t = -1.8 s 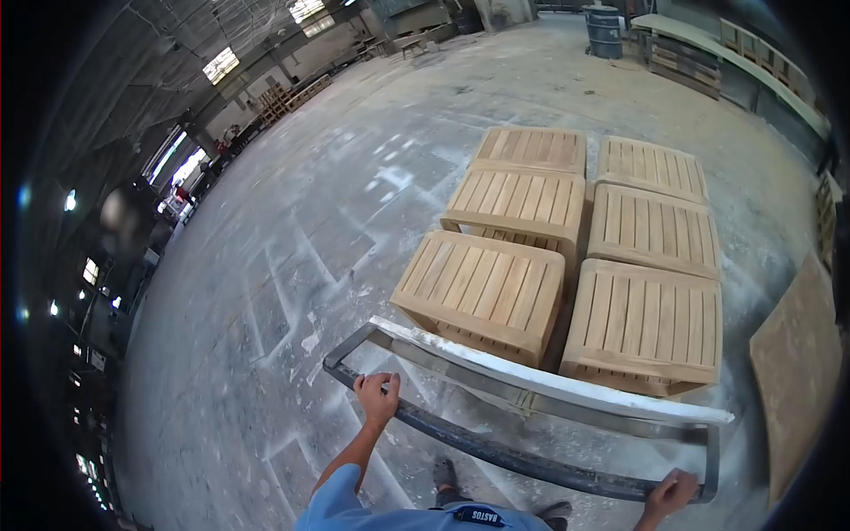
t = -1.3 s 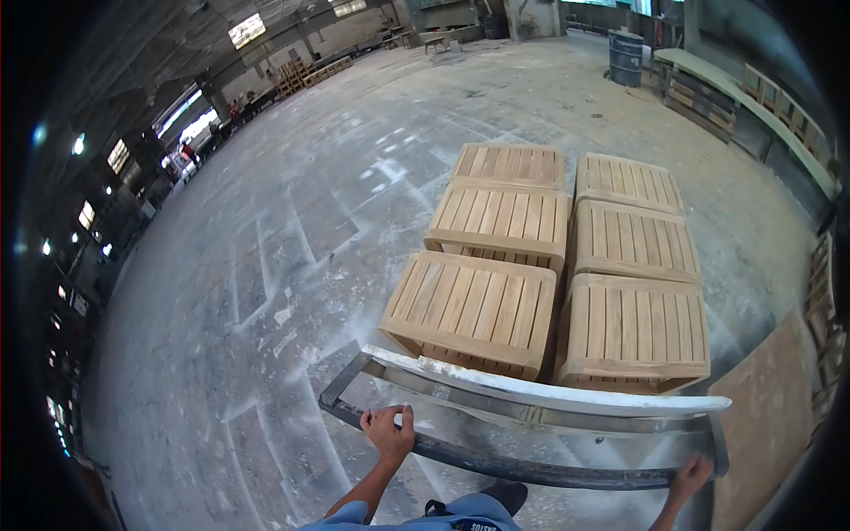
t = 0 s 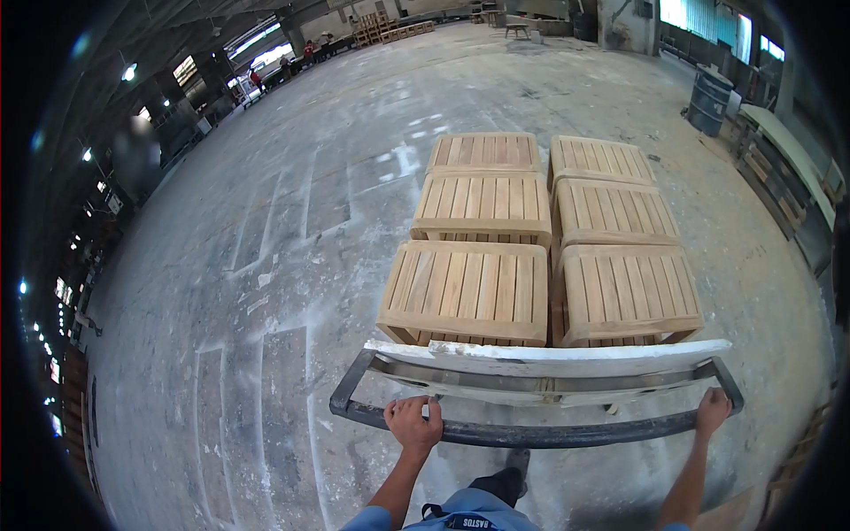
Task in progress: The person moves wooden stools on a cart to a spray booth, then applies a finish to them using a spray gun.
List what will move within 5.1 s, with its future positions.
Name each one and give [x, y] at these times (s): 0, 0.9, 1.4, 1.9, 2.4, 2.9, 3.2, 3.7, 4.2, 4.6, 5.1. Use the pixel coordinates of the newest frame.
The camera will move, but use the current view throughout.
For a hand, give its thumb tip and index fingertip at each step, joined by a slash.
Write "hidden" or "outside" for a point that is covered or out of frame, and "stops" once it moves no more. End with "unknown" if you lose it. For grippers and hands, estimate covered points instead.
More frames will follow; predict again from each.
flatbed cart loaded with wooden stools: [547, 319] [560, 139] [544, 99] [525, 71] [510, 58] [501, 46] [496, 42] [490, 36] [486, 30] stops
left hand: [432, 402]/[429, 401] [495, 181]/[493, 189] [491, 124]/[489, 130] [480, 92]/[478, 97] [477, 71]/[476, 75] [470, 57]/[469, 61] [469, 52]/[468, 55] [466, 44]/[466, 47] [465, 37]/[464, 40] [465, 34]/[465, 37] [466, 30]/[466, 32]
right hand: [712, 390]/[711, 394] [670, 183]/[672, 188] [629, 125]/[632, 130] [594, 89]/[596, 93] [572, 70]/[574, 73] [551, 54]/[552, 56] [543, 48]/[544, 50] [531, 40]/[532, 42] [522, 34]/[523, 35] [518, 31]/[519, 32] [513, 27]/[514, 28]

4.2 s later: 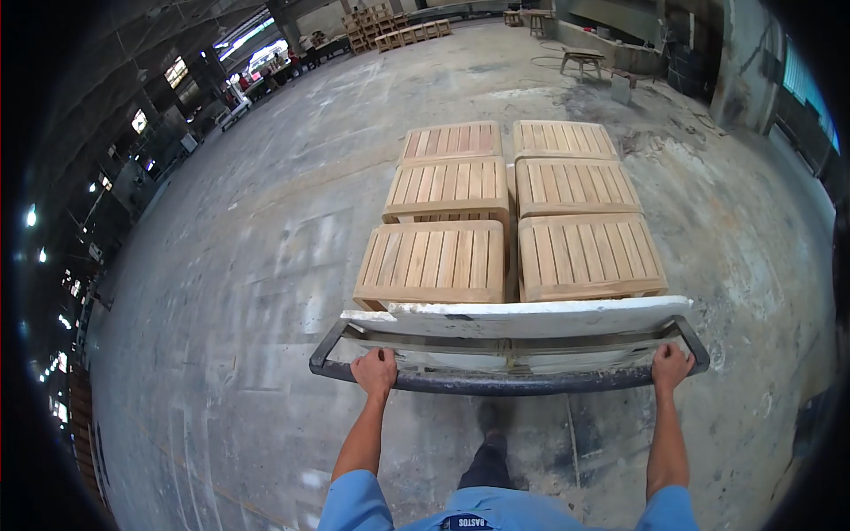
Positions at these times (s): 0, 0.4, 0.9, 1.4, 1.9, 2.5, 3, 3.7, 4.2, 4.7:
flatbed cart loaded with wooden stools: [510, 279] [510, 185] [512, 116] [505, 87] [506, 89] [518, 92] [526, 89] [515, 74] [511, 60] [509, 52]
left hand: [385, 349]/[385, 358] [418, 235]/[416, 246] [448, 145]/[447, 153] [475, 94]/[475, 98] [469, 101]/[468, 106] [470, 107]/[468, 112] [468, 107]/[466, 111] [465, 89]/[464, 94] [499, 72]/[496, 75] [503, 61]/[500, 64]
right hand: [665, 345]/[665, 349] [644, 229]/[645, 236] [614, 139]/[616, 145] [606, 97]/[611, 100] [601, 103]/[604, 107] [606, 109]/[609, 112] [599, 102]/[601, 106] [576, 84]/[578, 88] [558, 67]/[559, 71] [550, 59]/[552, 62]

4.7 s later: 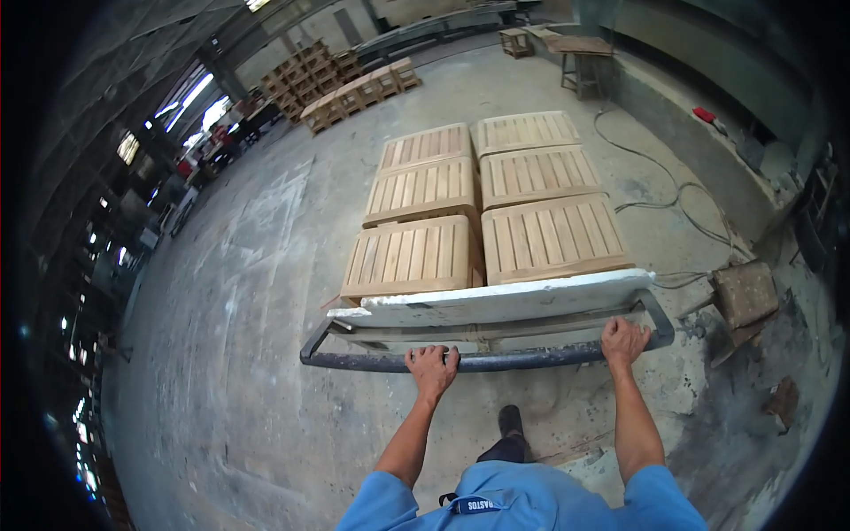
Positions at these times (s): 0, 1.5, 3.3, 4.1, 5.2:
flatbed cart loaded with wooden stools: [478, 263] [499, 105] [470, 199] stops
gray spray gun hose: [664, 199] [664, 199] [664, 199] [664, 199] [608, 19]
left hand: [453, 351]/[445, 353] [508, 141]/[497, 149] [536, 72]/[534, 76] [612, 2]/[614, 4] [622, 8]/[624, 10]
right hand: [614, 321]/[615, 328] [617, 155]/[620, 157] [656, 97]/[658, 102] [650, 80]/[649, 83] [593, 10]/[596, 9]

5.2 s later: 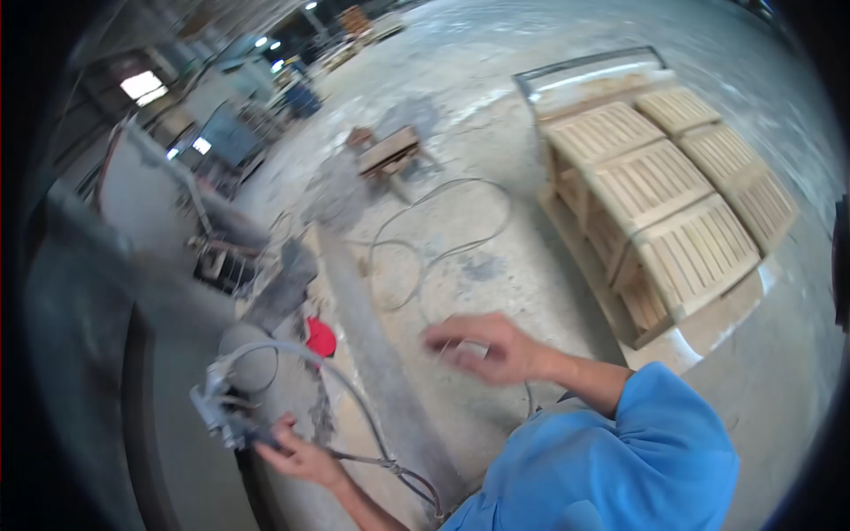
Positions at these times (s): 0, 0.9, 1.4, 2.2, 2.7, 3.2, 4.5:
metal spray gun: [228, 416] [768, 209] [703, 284] [704, 246] [698, 217] [704, 248] [670, 207]
gray spray gun hose: [388, 458] [608, 270] [571, 241] [605, 150] [602, 140] [604, 137] [598, 142]
left hand: [275, 429]/[277, 425] [518, 296]/[521, 288] [545, 181]/[545, 176] [610, 114]/[612, 115] [611, 111]/[613, 113] [617, 113]/[620, 115] [610, 120]/[613, 121]
right hand: [449, 357]/[428, 335] [775, 193]/[768, 200] [694, 282]/[699, 285] [700, 243]/[710, 255] [691, 216]/[707, 221] [697, 242]/[711, 252] [662, 204]/[679, 214]

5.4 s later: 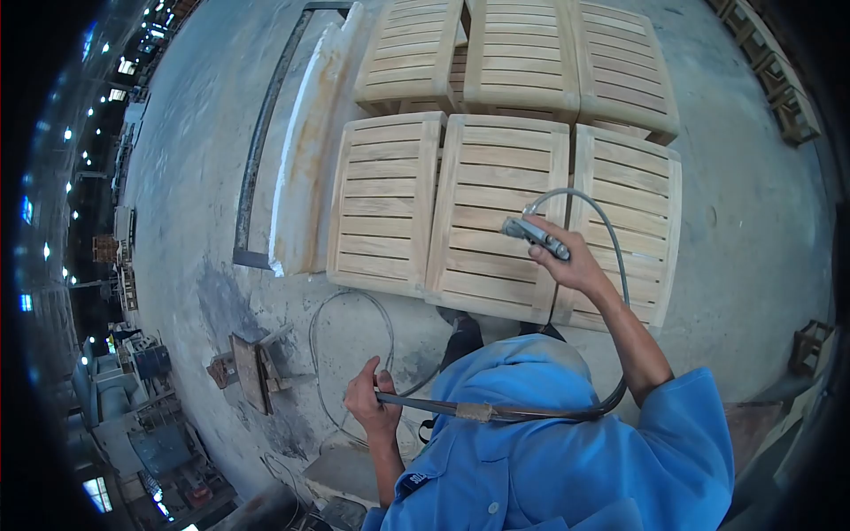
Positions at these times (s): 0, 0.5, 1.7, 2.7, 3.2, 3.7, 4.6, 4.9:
metal spray gun: [535, 236] [493, 244] [355, 322] [668, 453] [681, 389] [768, 317] [806, 169] [787, 103]
gray spray gun hose: [475, 412] [398, 395] [348, 392] [569, 477] [621, 441] [713, 390] [789, 240] [788, 175]
left hand: [380, 371]/[376, 361] [332, 345]/[329, 334] [308, 335]/[307, 324] [533, 374]/[531, 367] [547, 392]/[552, 385] [635, 380]/[634, 371] [722, 240]/[717, 239] [728, 194]/[722, 196]
right hand: [532, 252]/[527, 221] [485, 261]/[483, 226] [352, 335]/[345, 306] [658, 459]/[677, 444] [674, 402]/[684, 378] [764, 328]/[767, 306] [808, 176]/[803, 159] [792, 107]/[779, 97]

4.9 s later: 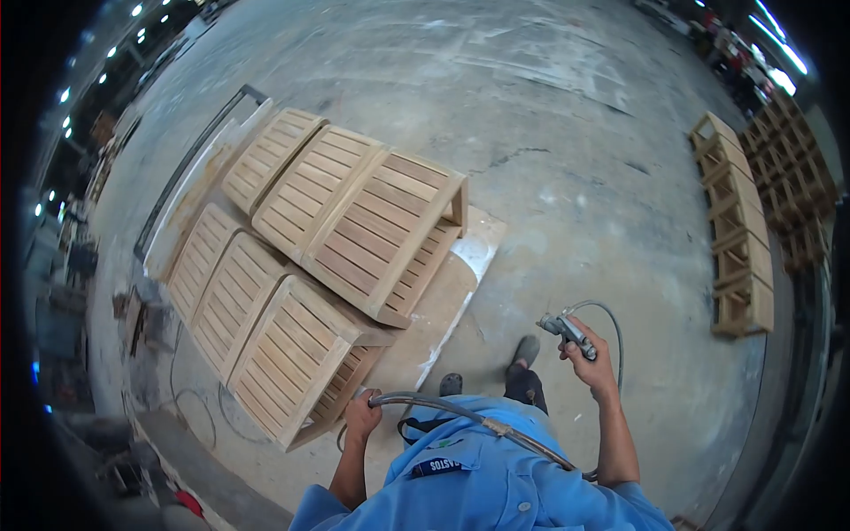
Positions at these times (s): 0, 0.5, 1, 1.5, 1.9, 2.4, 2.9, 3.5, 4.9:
metal spray gun: [568, 333] [548, 172] [439, 95] [373, 72] [360, 78] [324, 98] [336, 101] [340, 89] [356, 70]
gray spray gun hose: [491, 425] [565, 292] [521, 173] [495, 82] [482, 72] [415, 57] [419, 68] [411, 74] [423, 70]
left hand: [377, 395]/[378, 393] [447, 352]/[445, 359] [433, 287]/[430, 286] [488, 184]/[488, 197] [490, 154]/[491, 169] [422, 115]/[428, 131] [413, 134]/[417, 147] [399, 146]/[403, 158] [406, 150]/[407, 161]
right hand: [567, 343]/[567, 319] [553, 179]/[539, 164] [443, 98]/[428, 94] [378, 73]/[362, 75] [363, 79]/[348, 81] [329, 98]/[314, 100] [345, 101]/[328, 105] [347, 89]/[331, 93] [361, 71]/[350, 75]

